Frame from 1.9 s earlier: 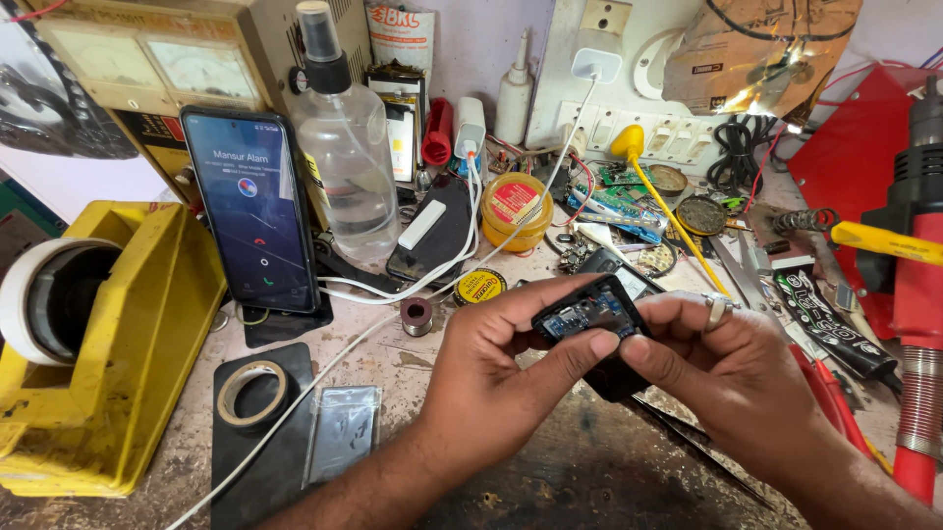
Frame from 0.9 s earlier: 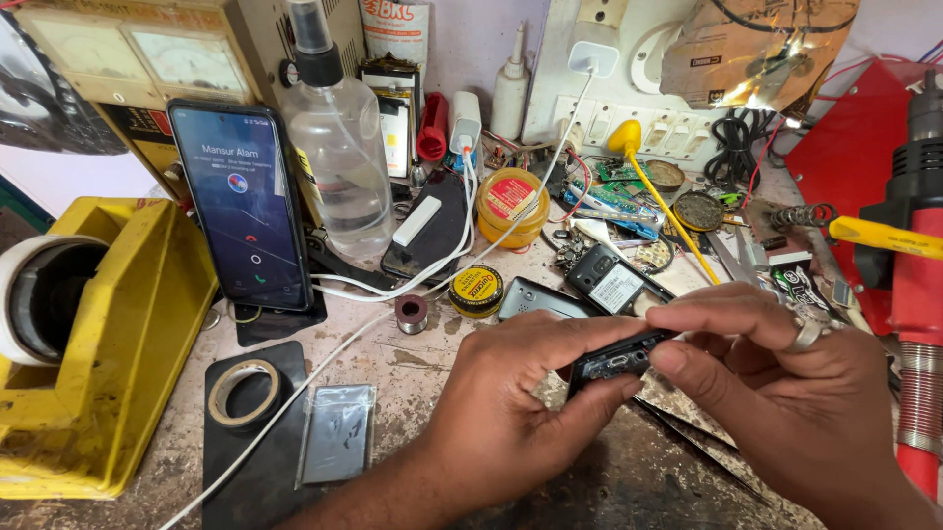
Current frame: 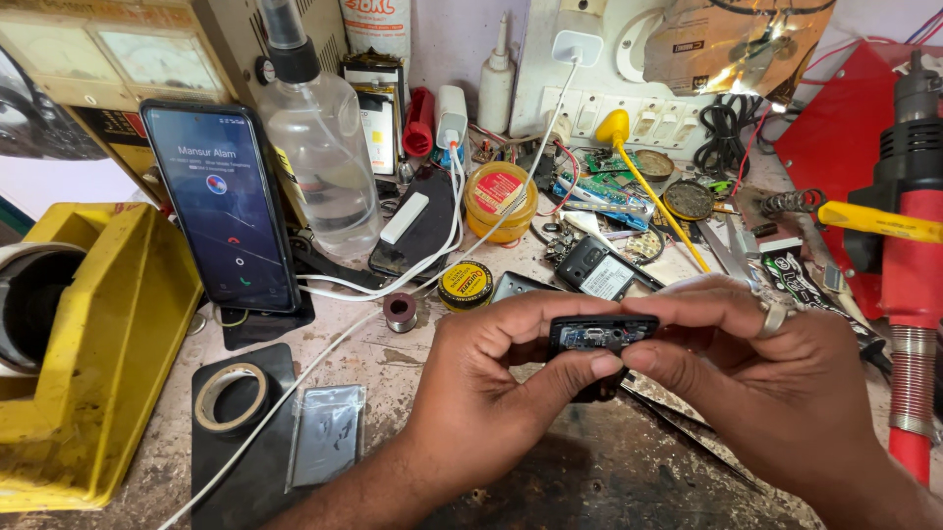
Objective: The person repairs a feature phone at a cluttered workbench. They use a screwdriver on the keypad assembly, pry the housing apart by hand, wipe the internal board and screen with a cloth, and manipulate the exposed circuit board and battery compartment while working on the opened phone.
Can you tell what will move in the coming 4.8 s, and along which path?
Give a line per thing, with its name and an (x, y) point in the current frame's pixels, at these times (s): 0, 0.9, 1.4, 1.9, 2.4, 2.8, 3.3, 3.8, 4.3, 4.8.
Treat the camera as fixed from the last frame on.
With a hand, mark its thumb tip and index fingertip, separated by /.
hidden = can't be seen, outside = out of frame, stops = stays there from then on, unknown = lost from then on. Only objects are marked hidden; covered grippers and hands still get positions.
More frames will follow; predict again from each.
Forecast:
black phone housing with blue circuit board: (601, 344) (601, 363) (616, 345) (625, 355) (627, 354) (624, 354) (623, 358) (624, 358) (625, 361) (607, 347)
left hand: (602, 364)/(619, 320) (595, 357)/(611, 298) (600, 362)/(632, 316) (612, 381)/(625, 336) (611, 384)/(627, 332) (612, 387)/(620, 337) (610, 385)/(621, 338) (611, 384)/(621, 338) (611, 386)/(625, 340) (601, 371)/(607, 282)
right hand: (650, 363)/(640, 315) (647, 341)/(636, 303) (656, 365)/(656, 314) (657, 376)/(663, 329) (650, 378)/(661, 327) (653, 373)/(662, 326) (649, 376)/(662, 334) (646, 374)/(656, 335) (647, 382)/(657, 339) (656, 331)/(653, 292)

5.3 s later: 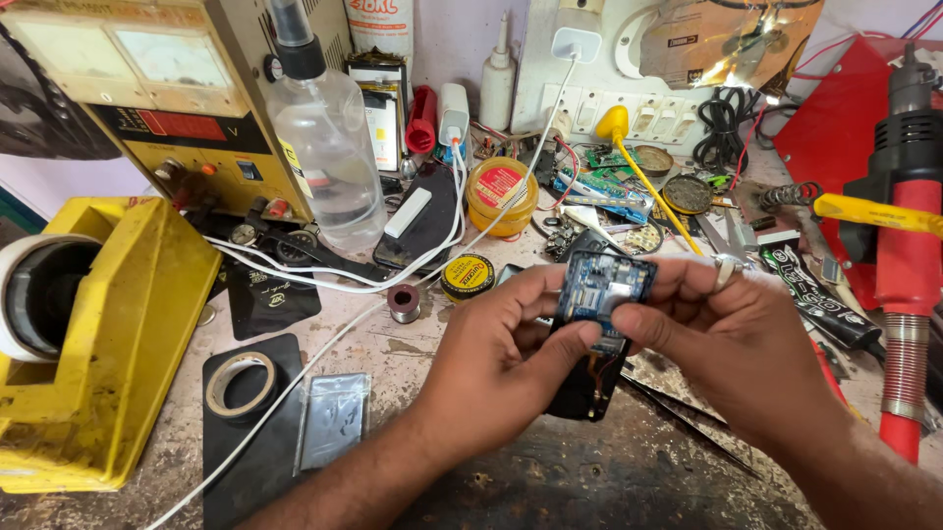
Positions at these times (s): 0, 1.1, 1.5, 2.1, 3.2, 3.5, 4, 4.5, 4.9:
black phone housing with blue circuit board: (597, 336) (547, 294) (566, 291) (594, 316) (595, 325) (589, 324) (583, 320) (618, 335) (617, 327)
dark metal tweezers: (687, 417) (653, 393) (723, 283) (764, 335) (747, 388) (728, 393) (678, 370) (664, 385) (651, 398)
left hand: (592, 333)/(599, 286) (557, 297)/(551, 238) (561, 300)/(554, 250) (590, 330)/(582, 285) (581, 337)/(586, 302) (582, 334)/(584, 297) (578, 326)/(575, 292) (600, 356)/(609, 320) (591, 345)/(589, 307)
right hand: (634, 321)/(623, 287) (644, 424)/(662, 383) (735, 247)/(734, 244) (711, 339)/(730, 299) (787, 399)/(691, 362) (779, 428)/(695, 376) (741, 430)/(689, 365) (715, 302)/(696, 272) (620, 366)/(634, 341)

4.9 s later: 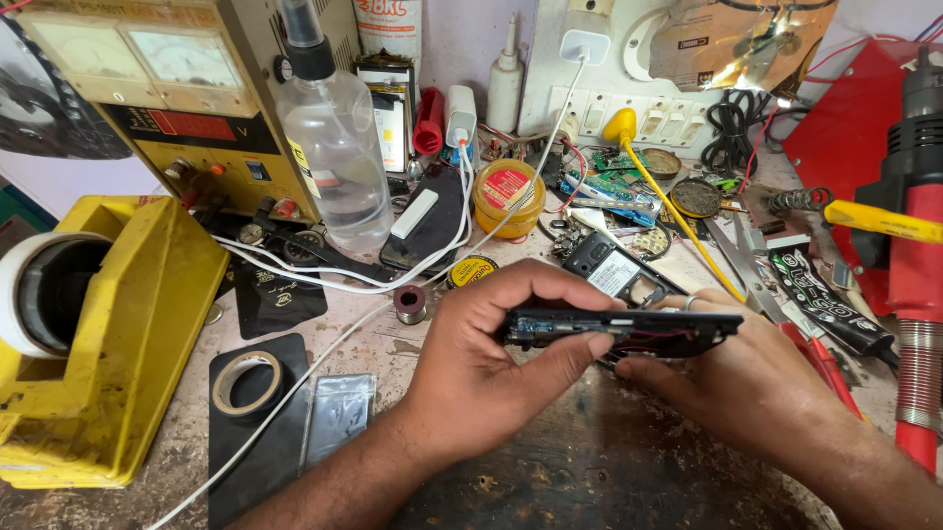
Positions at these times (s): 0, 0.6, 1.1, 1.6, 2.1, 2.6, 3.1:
black phone housing with blue circuit board: (625, 330) (637, 283) (672, 287) (685, 299) (678, 294) (619, 278) (601, 288)
dark metal tweezers: (658, 402) (635, 426) stops
left hand: (598, 348)/(597, 310) (603, 347)/(609, 282) (612, 359)/(618, 323) (618, 367)/(602, 352) (620, 371)/(614, 338) (593, 322)/(595, 296) (592, 331)/(588, 315)
right hand: (627, 370)/(641, 345) (682, 293)/(667, 268) (653, 342)/(662, 302) (654, 359)/(658, 312) (654, 341)/(664, 285) (639, 337)/(623, 260) (621, 362)/(619, 264)

